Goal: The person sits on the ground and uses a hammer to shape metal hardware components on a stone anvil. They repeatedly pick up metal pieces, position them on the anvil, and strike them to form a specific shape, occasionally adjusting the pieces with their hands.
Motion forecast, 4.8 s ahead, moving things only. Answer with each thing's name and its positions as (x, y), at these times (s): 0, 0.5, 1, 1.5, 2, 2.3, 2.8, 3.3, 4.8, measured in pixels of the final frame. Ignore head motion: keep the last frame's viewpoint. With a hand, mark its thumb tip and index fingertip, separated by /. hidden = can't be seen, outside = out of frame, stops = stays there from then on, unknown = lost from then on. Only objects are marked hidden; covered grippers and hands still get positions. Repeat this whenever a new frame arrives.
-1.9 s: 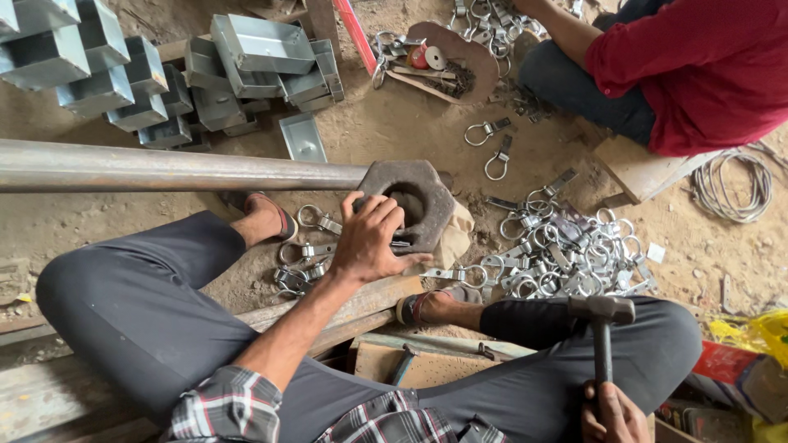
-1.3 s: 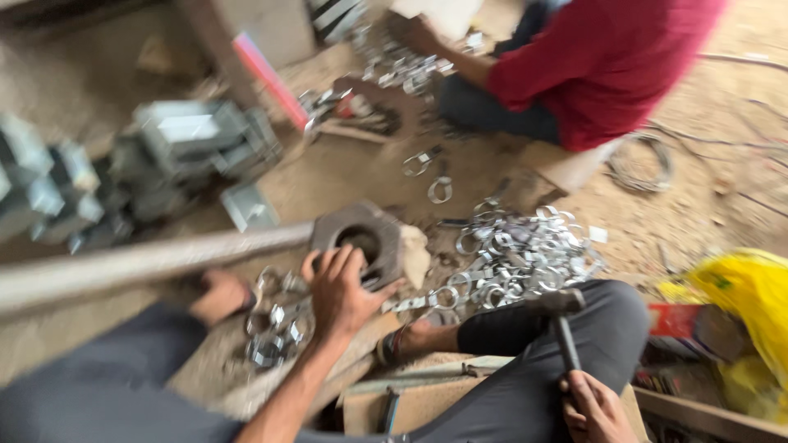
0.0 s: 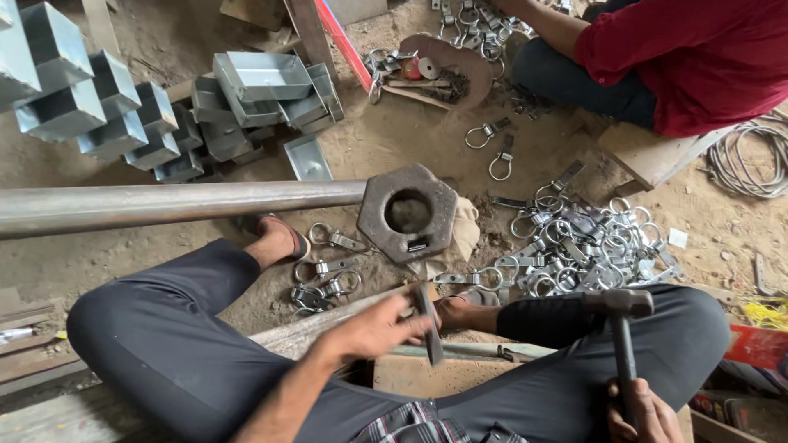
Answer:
hammer: (623, 341) (625, 348) (626, 348) (560, 312) (488, 263) (502, 261) (532, 286) (544, 288) (577, 290)
steel punch: (427, 324) (404, 224) (410, 227) (412, 245) (410, 233) (395, 215) (400, 217) (409, 236) (424, 239)
left hand: (429, 325)/(429, 322) (421, 237)/(419, 231) (426, 243)/(423, 234) (429, 255)/(428, 239) (431, 248)/(424, 231) (412, 220)/(414, 220) (414, 223)/(417, 221) (426, 245)/(423, 233) (442, 251)/(435, 227)
right hand: (646, 383)/(612, 393) (646, 381)/(610, 398) (644, 380)/(612, 398) (559, 360)/(549, 366) (496, 309)/(502, 323) (506, 305)/(511, 323) (536, 327)/(526, 345) (542, 328)/(536, 346) (527, 320)/(523, 324)

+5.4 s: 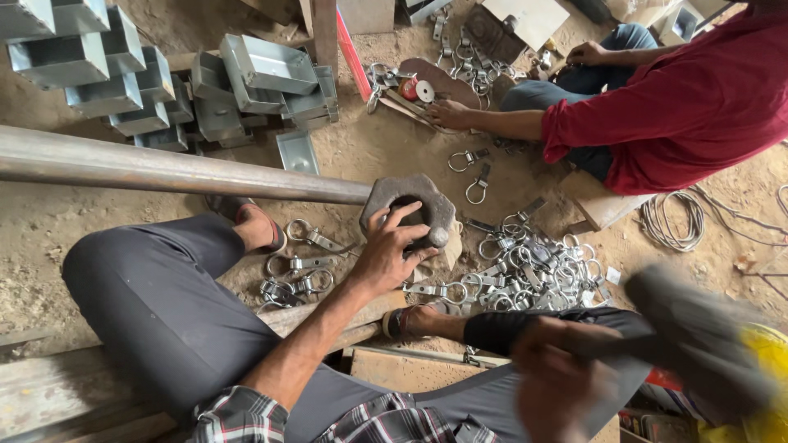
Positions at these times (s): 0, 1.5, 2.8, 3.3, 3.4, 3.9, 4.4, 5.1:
hammer: (634, 345) (474, 288) (534, 331) (529, 331) (533, 329) (526, 324) (527, 326) (516, 314)
steel punch: (428, 241) (414, 247) (384, 375) (394, 364) stops
small bent metal bracket: (414, 245) (414, 245) (414, 245) (414, 245) (413, 244) (411, 235) (408, 227) (419, 232)
left hand: (435, 256)/(431, 240) (429, 250)/(425, 243) (415, 339)/(402, 339) (442, 315)/(424, 310) (437, 284)/(427, 258) (422, 242)/(418, 225) (414, 235)/(418, 218) (429, 246)/(413, 200)
right hand: (527, 327)/(513, 335) (479, 329)/(476, 331) (534, 366)/(524, 389) (533, 363)/(520, 385) (534, 362)/(520, 385) (531, 352)/(515, 375) (532, 351)/(517, 376) (520, 343)/(513, 364)

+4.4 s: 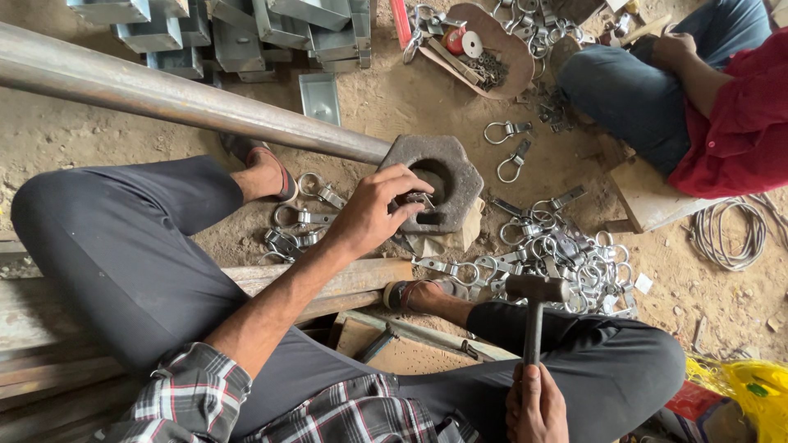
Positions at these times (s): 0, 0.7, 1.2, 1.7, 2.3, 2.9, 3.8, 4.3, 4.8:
hammer: (533, 329) (524, 315) (490, 234) (515, 219) (499, 209) (481, 221) (529, 194) (509, 215) (471, 243)
small bent metal bracket: (420, 199) (433, 206) stops
left hand: (425, 210)/(433, 191) (440, 225)/(430, 170) (440, 236)/(423, 160) (438, 235)/(417, 154) (438, 234)/(412, 151) (439, 236)/(405, 148) stops
right hand: (533, 357)/(512, 378) (521, 348)/(509, 368) (487, 283)/(486, 288) (501, 275)/(497, 279) (488, 264)/(488, 267) (484, 264)/(482, 271) (533, 263)/(525, 277) (521, 272)/(511, 289) (481, 288)/(483, 295)

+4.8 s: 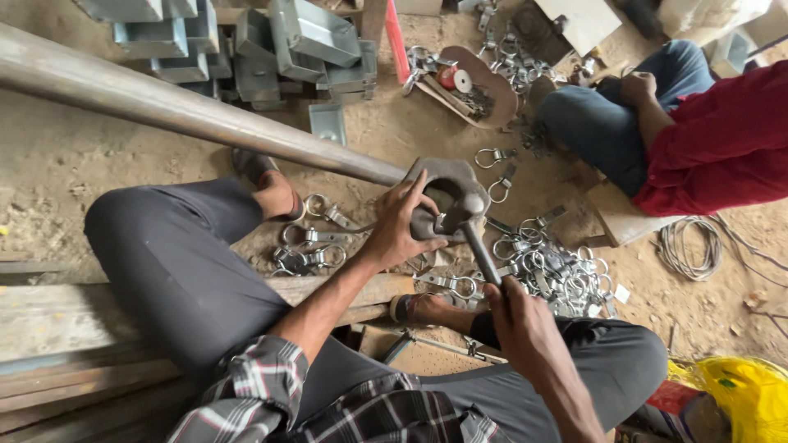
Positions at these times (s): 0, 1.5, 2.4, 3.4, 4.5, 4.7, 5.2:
hammer: (479, 252) (511, 238) (502, 130) (500, 127) (507, 130) (490, 151) (487, 162)
small bent metal bracket: (440, 221) (442, 220) (449, 168) (448, 164) (451, 169) stops
left hand: (445, 246)/(418, 170) (445, 226)/(441, 213) (441, 196)/(427, 132) (441, 191)/(413, 130) (443, 194)/(411, 132) (443, 190)/(411, 130) (439, 211)/(409, 135)
right hand: (491, 291)/(491, 299) (514, 283)/(504, 301) (520, 174)/(508, 136) (507, 127)/(488, 114) (516, 150)/(500, 128) (511, 159)/(494, 134) (506, 180)/(491, 147)

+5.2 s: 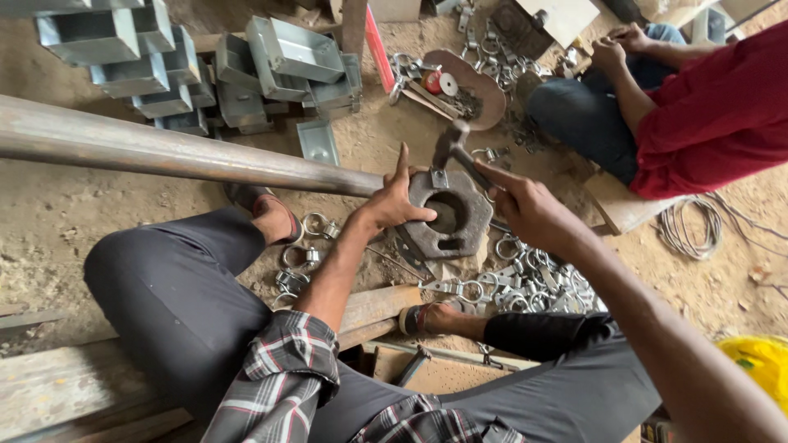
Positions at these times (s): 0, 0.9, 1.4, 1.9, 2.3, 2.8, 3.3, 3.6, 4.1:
hammer: (472, 169) (487, 177) (462, 191) (462, 204) (466, 194) (525, 288) (552, 330) (542, 329) (550, 324)
small bent metal bracket: (440, 178) (429, 179) (428, 180) (429, 179) (430, 179) (419, 177) (375, 164) (389, 167) (412, 187)
left hand: (431, 220)/(392, 146) (419, 206)/(428, 169) (422, 212)/(427, 168) (426, 214)/(427, 172) (421, 211)/(424, 166) (427, 184)/(417, 170) (367, 145)/(387, 138) (386, 159)/(384, 155) (416, 208)/(416, 179)
right hand: (493, 185)/(474, 153) (487, 226)/(490, 189) (475, 228)/(471, 190) (471, 237)/(465, 202) (476, 236)/(473, 202) (535, 337)/(537, 304) (558, 367)/(563, 340) (548, 366)/(553, 339) (549, 360)/(555, 330)

